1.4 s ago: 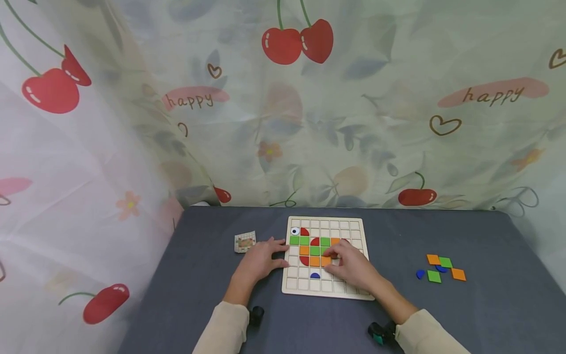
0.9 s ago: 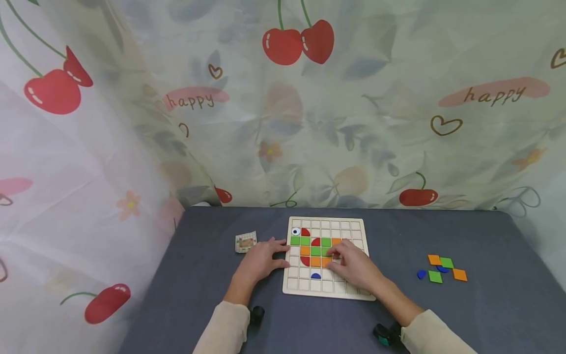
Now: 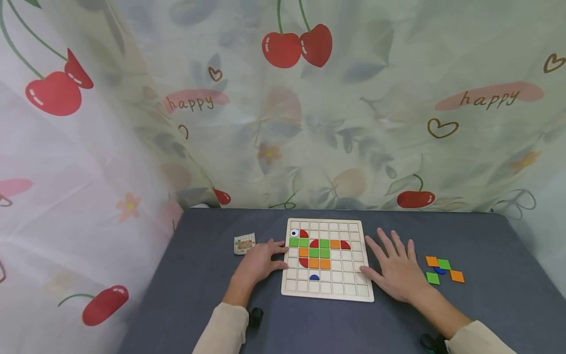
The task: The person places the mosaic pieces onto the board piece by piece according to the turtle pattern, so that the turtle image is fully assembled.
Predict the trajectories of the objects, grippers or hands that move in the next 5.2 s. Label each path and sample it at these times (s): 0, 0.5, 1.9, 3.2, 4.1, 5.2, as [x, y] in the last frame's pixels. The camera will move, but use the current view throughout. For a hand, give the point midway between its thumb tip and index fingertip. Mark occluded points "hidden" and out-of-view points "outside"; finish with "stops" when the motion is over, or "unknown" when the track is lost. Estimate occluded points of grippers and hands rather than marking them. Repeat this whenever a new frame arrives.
orange square tile: [432, 262] hidden [430, 259] [355, 253] [336, 263] [336, 265]
right hand: [360, 250] [389, 250] [421, 258] [350, 252] [332, 261] [350, 251]

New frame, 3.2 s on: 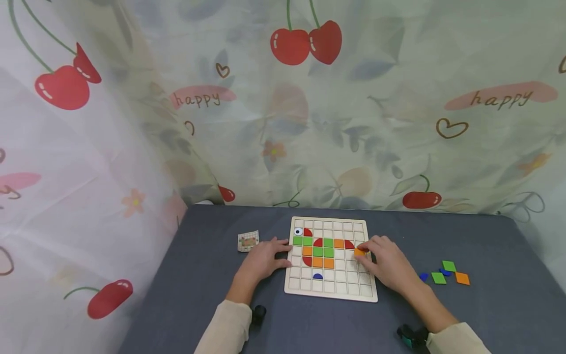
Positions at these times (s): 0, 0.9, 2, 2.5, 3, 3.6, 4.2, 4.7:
orange square tile: [359, 253] [340, 262] stops
blue semicircle tile: [424, 277] [424, 277] [424, 277] [424, 277] [424, 277] [424, 277] [417, 275] [403, 266]
right hand: [354, 252] [335, 260] [354, 251] [383, 253] [412, 261] [415, 276] [411, 274] [397, 266]

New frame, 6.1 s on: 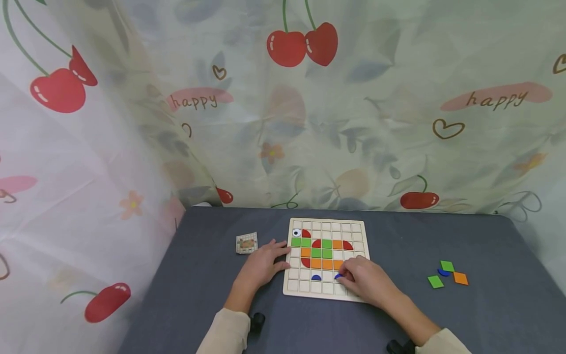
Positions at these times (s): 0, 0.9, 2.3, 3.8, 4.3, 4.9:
green square tile: [435, 282] [435, 282] [435, 282] [406, 257] [370, 249] [339, 254]
right hand: [337, 275] [343, 260] [410, 266] [400, 256] [367, 249] [337, 251]

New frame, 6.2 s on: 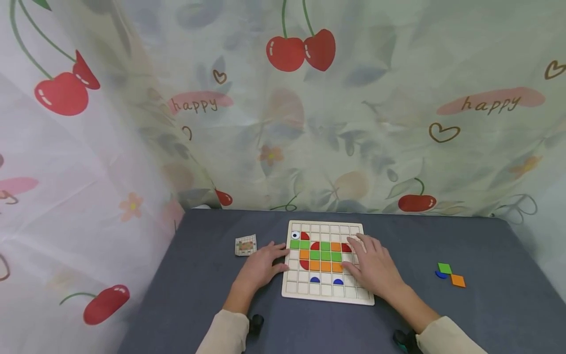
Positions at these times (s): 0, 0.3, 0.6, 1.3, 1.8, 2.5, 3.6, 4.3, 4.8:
green square tile: [445, 268] [445, 268] [445, 268] [445, 268] [445, 268] [446, 268] [392, 247] [354, 256] [347, 256]
right hand: [344, 248] [358, 251] [373, 251] [421, 254] [434, 261] [439, 267] [388, 246] [352, 253] [345, 254]

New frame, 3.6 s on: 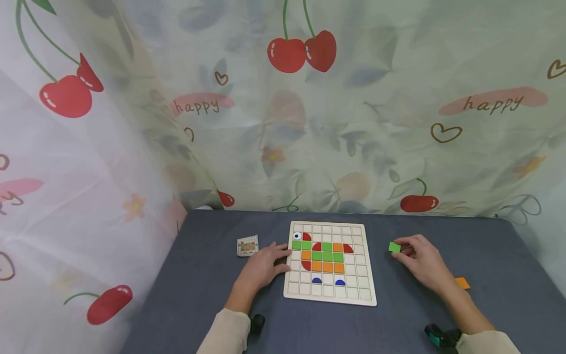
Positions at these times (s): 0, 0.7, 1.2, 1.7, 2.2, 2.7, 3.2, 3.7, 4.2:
green square tile: [394, 248] [356, 257] [349, 257] stops
right hand: [390, 247] [353, 254] [347, 254] [348, 252] [356, 247] [385, 251] [420, 258] [448, 271] [450, 280]

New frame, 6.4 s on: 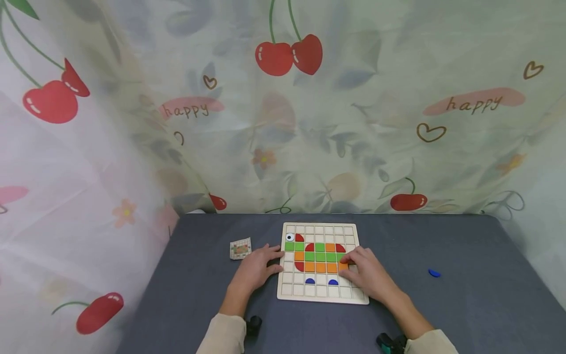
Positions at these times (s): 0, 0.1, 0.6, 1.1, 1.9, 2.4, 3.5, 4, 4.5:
right hand: [338, 265] [337, 265] [337, 265] [339, 264] [353, 257] [379, 257] [423, 268] [423, 271] [417, 265]

